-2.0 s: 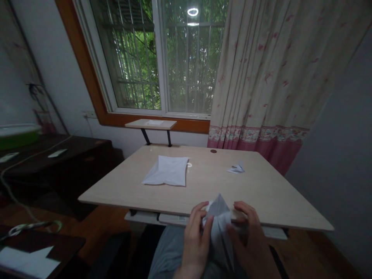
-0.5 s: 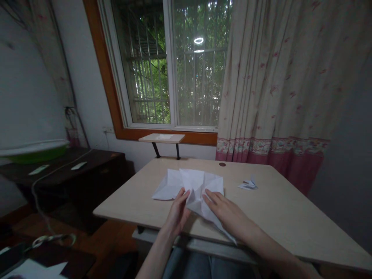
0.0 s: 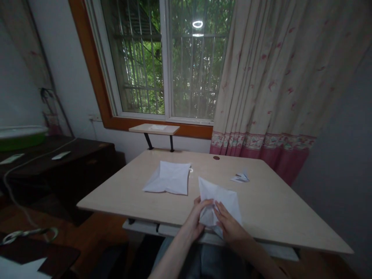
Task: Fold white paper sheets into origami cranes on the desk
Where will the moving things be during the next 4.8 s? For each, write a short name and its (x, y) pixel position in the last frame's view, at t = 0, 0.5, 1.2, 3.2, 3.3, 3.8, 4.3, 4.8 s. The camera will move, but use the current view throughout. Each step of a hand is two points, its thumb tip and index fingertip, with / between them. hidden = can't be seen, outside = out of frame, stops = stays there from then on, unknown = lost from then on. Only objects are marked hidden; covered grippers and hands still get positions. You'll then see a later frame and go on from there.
creased white paper sheet: (220, 203) (212, 211) (174, 177) (169, 177) stops
white origami crane paper: (241, 177) (241, 177) (241, 177) (227, 254) (225, 258) (220, 250) (223, 244) (223, 214)
left hand: (212, 199)/(209, 193) (199, 211)/(203, 206) (171, 179)/(169, 169) (226, 250)/(226, 255) (228, 258)/(220, 261) (217, 236)/(215, 238) (219, 253)/(220, 248) (219, 226)/(219, 214)
right hand: (221, 222)/(211, 209) (217, 230)/(212, 215) (179, 186)/(175, 182) (229, 254)/(218, 248) (228, 264)/(216, 247) (221, 260)/(221, 226) (226, 251)/(221, 240) (227, 218)/(231, 221)

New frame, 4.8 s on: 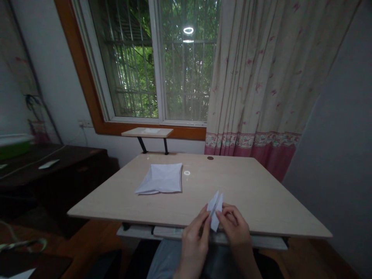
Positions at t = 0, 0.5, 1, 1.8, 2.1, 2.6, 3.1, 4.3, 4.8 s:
white origami crane paper: (215, 211) (217, 216) (213, 220) (211, 219) (209, 220) (207, 220) (213, 210) (215, 243) (228, 269)
left hand: (210, 222)/(211, 211) (210, 215)/(215, 204) (204, 234)/(205, 235) (205, 225)/(209, 225) (192, 221)/(196, 218) (205, 218)/(208, 229) (210, 218)/(214, 223) (200, 240)/(211, 233) (208, 272)/(204, 269)
right hand: (218, 213)/(222, 216) (220, 211)/(220, 215) (216, 212)/(210, 215) (214, 228)/(209, 227) (225, 218)/(219, 216) (211, 228)/(206, 216) (220, 213)/(216, 216) (230, 239)/(217, 224) (239, 260)/(229, 255)

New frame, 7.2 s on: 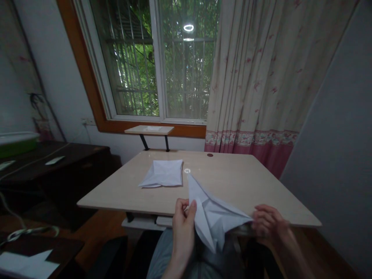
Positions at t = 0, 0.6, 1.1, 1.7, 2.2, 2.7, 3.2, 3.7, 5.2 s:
white origami crane paper: (213, 217) (204, 187) (162, 166) (163, 177) (164, 170) (162, 166) stops
left hand: (196, 201)/(192, 207) (191, 178)/(192, 173) (158, 164)/(158, 163) (165, 183)/(165, 174) (162, 175)/(162, 167) (189, 173)/(193, 162) (197, 194)/(199, 180) (197, 194)/(199, 181) (172, 171)/(175, 167)
right hand: (272, 218)/(256, 213) (188, 202)/(188, 175) (161, 174)/(163, 161) (168, 181)/(172, 172) (170, 171)/(171, 167) (214, 187)/(211, 178) (212, 200)/(212, 186) (211, 201)/(212, 187) (198, 178)/(194, 173)

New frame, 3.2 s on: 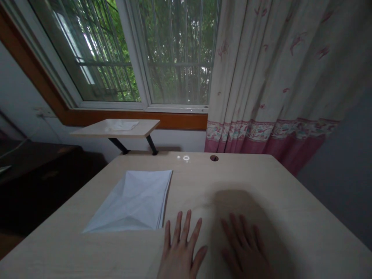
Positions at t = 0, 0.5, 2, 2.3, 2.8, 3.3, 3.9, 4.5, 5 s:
white origami crane paper: (138, 200) (138, 200) (138, 200) (138, 200) (142, 202) (142, 203) (141, 203) (168, 192) (202, 196)
left hand: (201, 244)/(203, 221) (200, 245)/(203, 222) (155, 213)/(161, 200) (128, 195)/(132, 185) (124, 199)/(116, 191) (117, 200)/(120, 190) (116, 196)/(120, 189) (142, 184)/(143, 178) (178, 186)/(183, 175)
right hand: (225, 249)/(224, 223) (224, 251)/(223, 224) (201, 216)/(194, 204) (171, 204)/(166, 195) (163, 206)/(164, 194) (162, 209)/(163, 196) (165, 200)/(163, 199) (194, 188)/(193, 191) (228, 188)/(226, 189)

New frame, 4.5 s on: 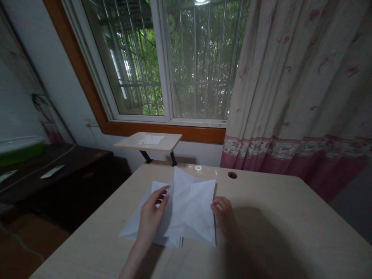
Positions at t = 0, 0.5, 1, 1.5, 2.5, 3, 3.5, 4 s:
white origami crane paper: (191, 206) (224, 215) (227, 218) (227, 217) (228, 218) (229, 224) stops
left hand: (168, 195)/(168, 189) (199, 201)/(203, 190) (193, 205)/(201, 194) (180, 203)/(187, 192) (213, 217)/(218, 213) (213, 216)/(216, 215) (211, 214)/(216, 208) (209, 213)/(214, 204)
right hand: (214, 204)/(213, 207) (251, 209)/(248, 211) (253, 213)/(249, 215) (252, 213)/(250, 215) (245, 218)/(237, 213) (246, 218)/(239, 215) (246, 216)/(242, 211) (248, 216)/(246, 197)

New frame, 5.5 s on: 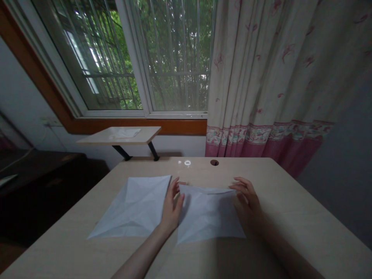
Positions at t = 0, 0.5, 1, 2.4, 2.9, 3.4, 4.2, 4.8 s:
creased white paper sheet: (137, 205) (137, 205) (137, 205) (131, 202) (132, 198) stops
white origami crane paper: (209, 212) (209, 215) (210, 221) (205, 219) (206, 219) (207, 214) stops
stack of white paper sheets: (137, 208) (137, 208) (137, 208) (131, 204) (132, 200) stops
left hand: (182, 193)/(178, 179) (174, 191)/(191, 191) (187, 194)/(198, 206) (170, 190)/(178, 182) (176, 189)/(180, 181) (202, 211)/(204, 200) (205, 217)/(208, 201) (206, 219)/(208, 199)
right hand: (239, 193)/(230, 188) (248, 187)/(233, 195) (229, 196)/(223, 205) (216, 226)/(209, 207) (216, 226)/(209, 208) (215, 222)/(208, 205) (214, 218)/(210, 200) (213, 226)/(211, 199)

